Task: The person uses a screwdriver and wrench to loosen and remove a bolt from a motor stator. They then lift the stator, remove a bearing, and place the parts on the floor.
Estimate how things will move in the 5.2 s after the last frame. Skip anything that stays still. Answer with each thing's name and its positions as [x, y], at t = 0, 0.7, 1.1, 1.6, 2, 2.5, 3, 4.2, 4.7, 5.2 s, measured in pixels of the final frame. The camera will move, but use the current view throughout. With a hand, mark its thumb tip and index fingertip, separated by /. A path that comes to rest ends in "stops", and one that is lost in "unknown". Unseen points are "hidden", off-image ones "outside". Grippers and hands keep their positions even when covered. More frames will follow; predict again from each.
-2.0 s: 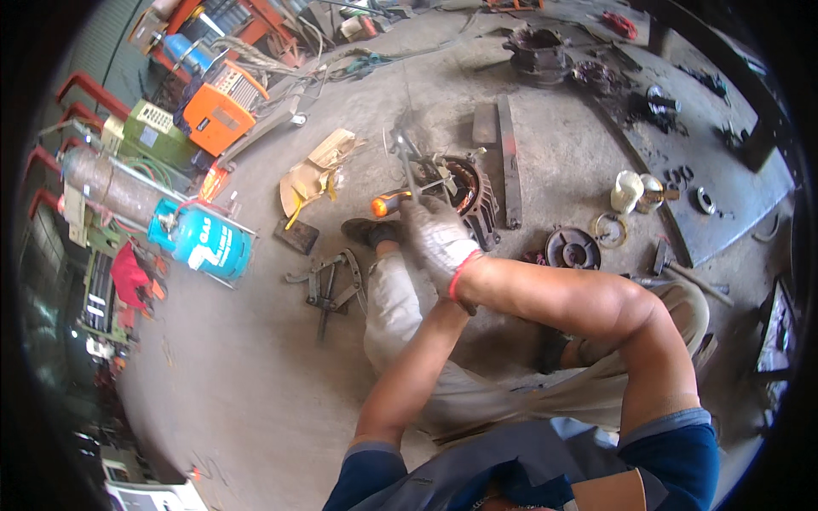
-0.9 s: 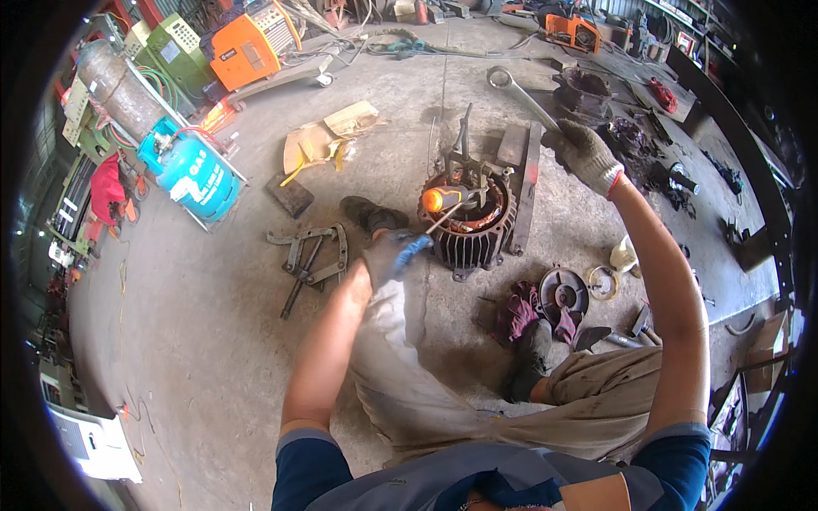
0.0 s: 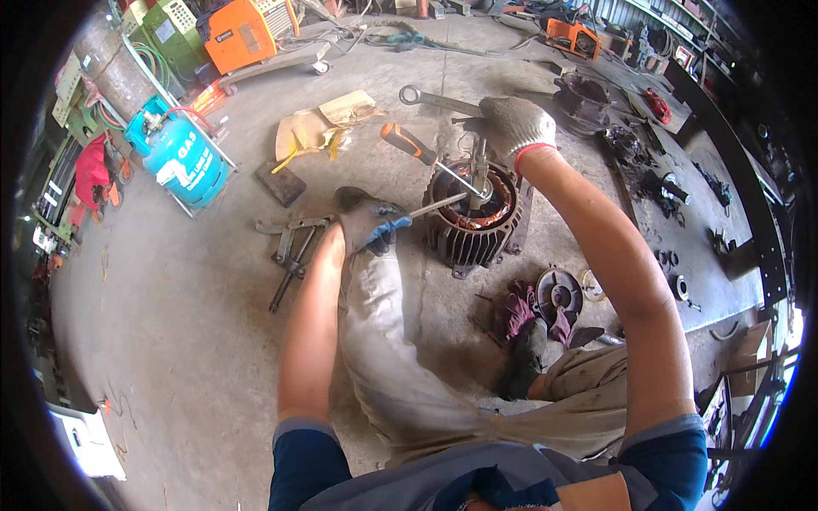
large silver combination wrench: [463, 107] [555, 96] [548, 116] [533, 110] [539, 122] [530, 144] [564, 160] [512, 103] [563, 120] [551, 134]
smaller dull combination wrench: [428, 208] [429, 208] [429, 206] [429, 209] [431, 207] [448, 213] [447, 219] stops
left hand: [407, 219]/[407, 228] [409, 219]/[403, 222] [409, 214]/[397, 218] [412, 219]/[399, 224] [414, 218]/[400, 224] [439, 228]/[424, 235] [437, 232]/[424, 243] [432, 239]/[415, 249] [432, 241]/[418, 252] [429, 240]/[407, 257]
right hand: [469, 124]/[490, 122] [561, 109]/[560, 100] [563, 115]/[563, 106] [546, 114]/[549, 103] [546, 129]/[561, 127] [533, 165]/[539, 170] [551, 165]/[566, 159] [509, 130]/[511, 136] [568, 134]/[570, 145] [566, 144]/[572, 138]

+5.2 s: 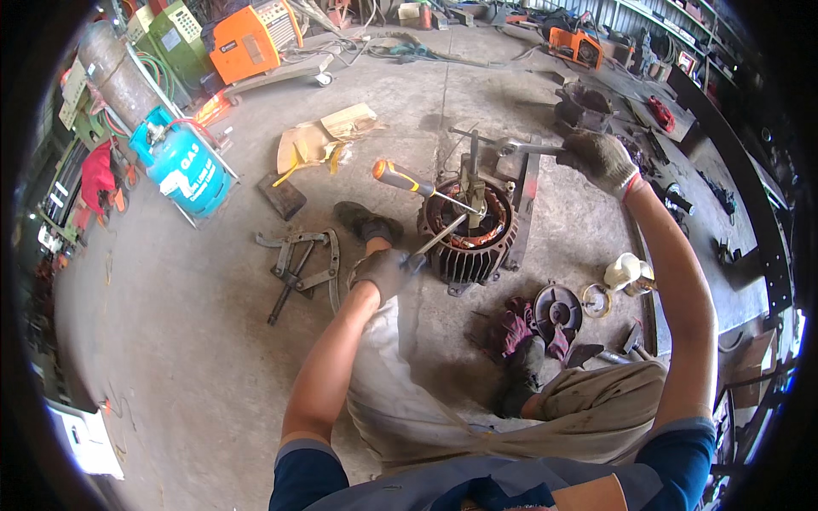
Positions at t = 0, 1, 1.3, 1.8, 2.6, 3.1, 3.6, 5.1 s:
large silver combination wrench: [547, 149] [535, 149] [508, 172] [523, 166] [523, 168] [512, 185] [512, 182] [521, 128]
smaller dull combination wrench: [437, 238] [440, 244] [482, 259] [426, 233] [418, 196] [426, 204] [425, 212] [466, 236]
left hand: [423, 258]/[402, 275] [416, 264]/[426, 280] [497, 268]/[509, 285] [412, 260]/[419, 267] [413, 205]/[400, 200] [412, 212]/[394, 213] [416, 222]/[406, 235] [463, 259]/[471, 275]
right hand: [562, 160]/[569, 153] [545, 162]/[548, 156] [516, 196]/[531, 200] [530, 184]/[543, 191] [537, 184]/[539, 183] [520, 202]/[525, 224] [526, 201]/[509, 203] [522, 170]/[515, 146]

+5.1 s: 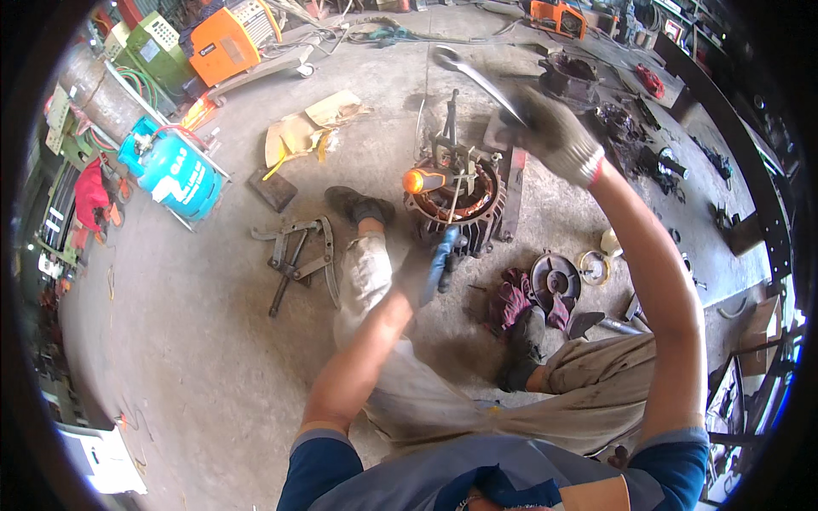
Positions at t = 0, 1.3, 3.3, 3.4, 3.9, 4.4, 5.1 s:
large silver combination wrench: [496, 95] [426, 75] [446, 122] [446, 125] [444, 118] [440, 114] [456, 107]
smaller dull combination wrench: [452, 208] [425, 212] [411, 117] [411, 114] hidden hidden [457, 308]
bearing puller with T-handle: [454, 147] [458, 145] [465, 148] [464, 148] [459, 150] [460, 154] [471, 144]
left hand: [451, 231]/[461, 247] [428, 246]/[436, 249] [448, 154]/[446, 141] [466, 166]/[449, 137] [439, 151]/[439, 155] [462, 302]/[460, 313] [483, 175]/[457, 122]
right hand: [500, 136]/[492, 114] [447, 110]/[453, 102] [473, 114]/[447, 106] [470, 120]/[444, 109] [469, 116]/[453, 103] [468, 116]/[438, 96] [472, 120]/[451, 104]

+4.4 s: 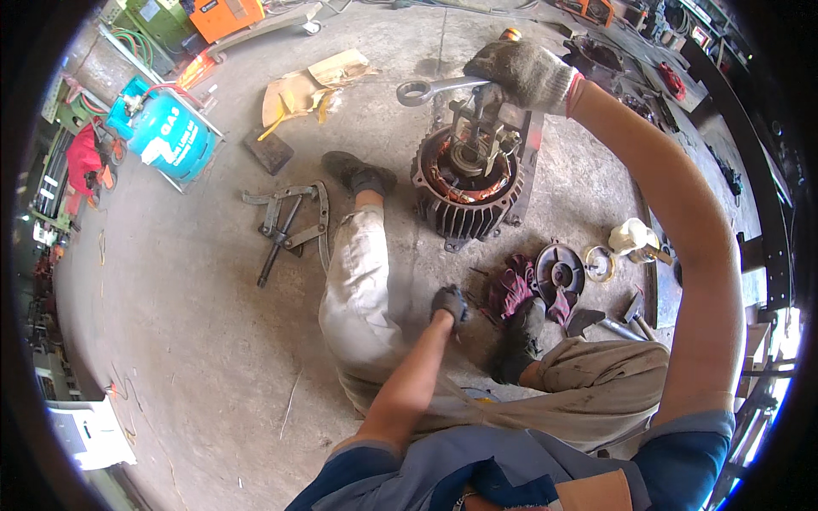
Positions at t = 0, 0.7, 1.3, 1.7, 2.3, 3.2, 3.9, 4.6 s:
large silver combination wrench: [463, 83] [477, 74] [449, 50] [443, 46] [444, 50] [451, 44] [452, 60] [464, 67]
orange and black screwdriver: [502, 64] [502, 64] [502, 64] [502, 64] [428, 80] [419, 106] [433, 146] [528, 196]
left hand: [460, 283]/[457, 294] [501, 156]/[477, 93] [491, 123]/[456, 113] [462, 112]/[446, 102] [444, 90]/[446, 96] [437, 114]/[443, 120] [394, 89]/[419, 107] [581, 184]/[572, 173]
right hand: [494, 89]/[462, 63] [497, 94]/[476, 74] [474, 76]/[480, 81] [451, 74]/[482, 84] [448, 73]/[480, 81] [431, 71]/[461, 79] [444, 86]/[467, 79] [451, 80]/[497, 88]

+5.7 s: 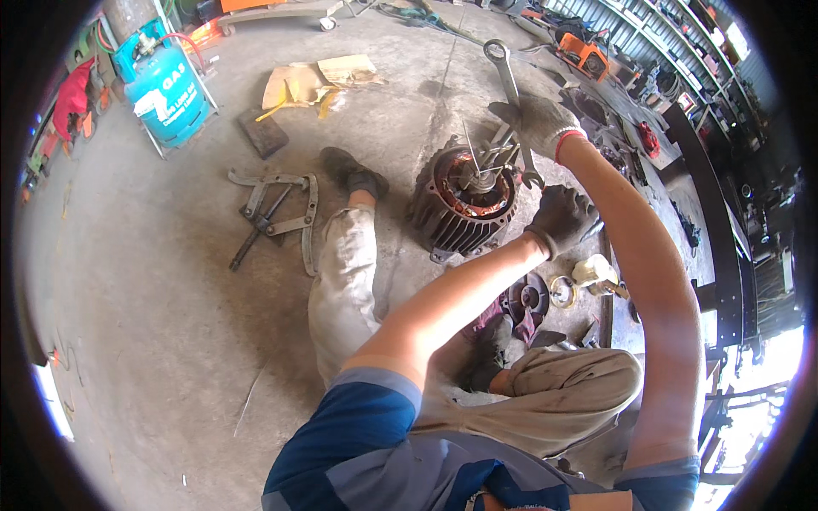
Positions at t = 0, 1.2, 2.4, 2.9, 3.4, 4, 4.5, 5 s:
large silver combination wrench: [516, 109] hidden [532, 341] stops
orange and black screwdriver: [560, 204] [560, 214] hidden hidden [527, 226] [463, 214] [460, 196] [457, 178]
left hand: [590, 215]/[585, 208] [595, 228]/[582, 218] [600, 218]/[594, 188] [588, 184]/[578, 169] [568, 252]/[562, 242] [495, 218]/[493, 211] [595, 205]/[590, 191] [433, 151]/[449, 161]
right hand: [489, 108]/[512, 122] [561, 306]/[561, 298] [489, 108]/[503, 121] [488, 102]/[506, 119] [509, 95]/[511, 74] [504, 118]/[505, 123] [501, 114]/[516, 123] [504, 127]/[505, 114]

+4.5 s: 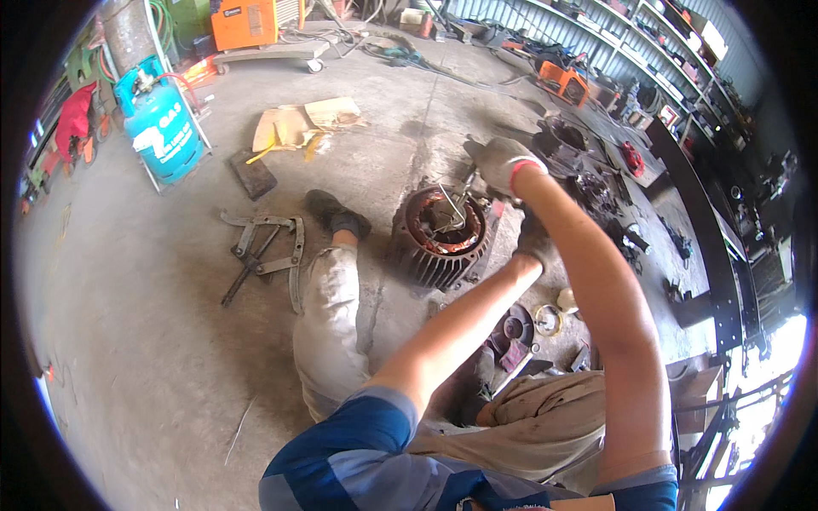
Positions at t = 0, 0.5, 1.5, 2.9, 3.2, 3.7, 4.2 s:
orange and black screwdriver: [418, 236] [414, 219] [427, 232] [399, 196] [519, 244] [436, 256] [442, 264]
left hand: [567, 231]/[561, 218] [394, 194]/[411, 202] [417, 218]/[428, 224] [344, 137]/[371, 140] [565, 276]/[570, 261] [473, 255]/[477, 247] [454, 244]/[462, 234]
right hand: [464, 152]/[482, 160] [469, 165]/[470, 151] [468, 155]/[471, 124] [459, 155]/[466, 153] [472, 154]/[474, 153] [484, 163]/[469, 138] [460, 149]/[471, 152]

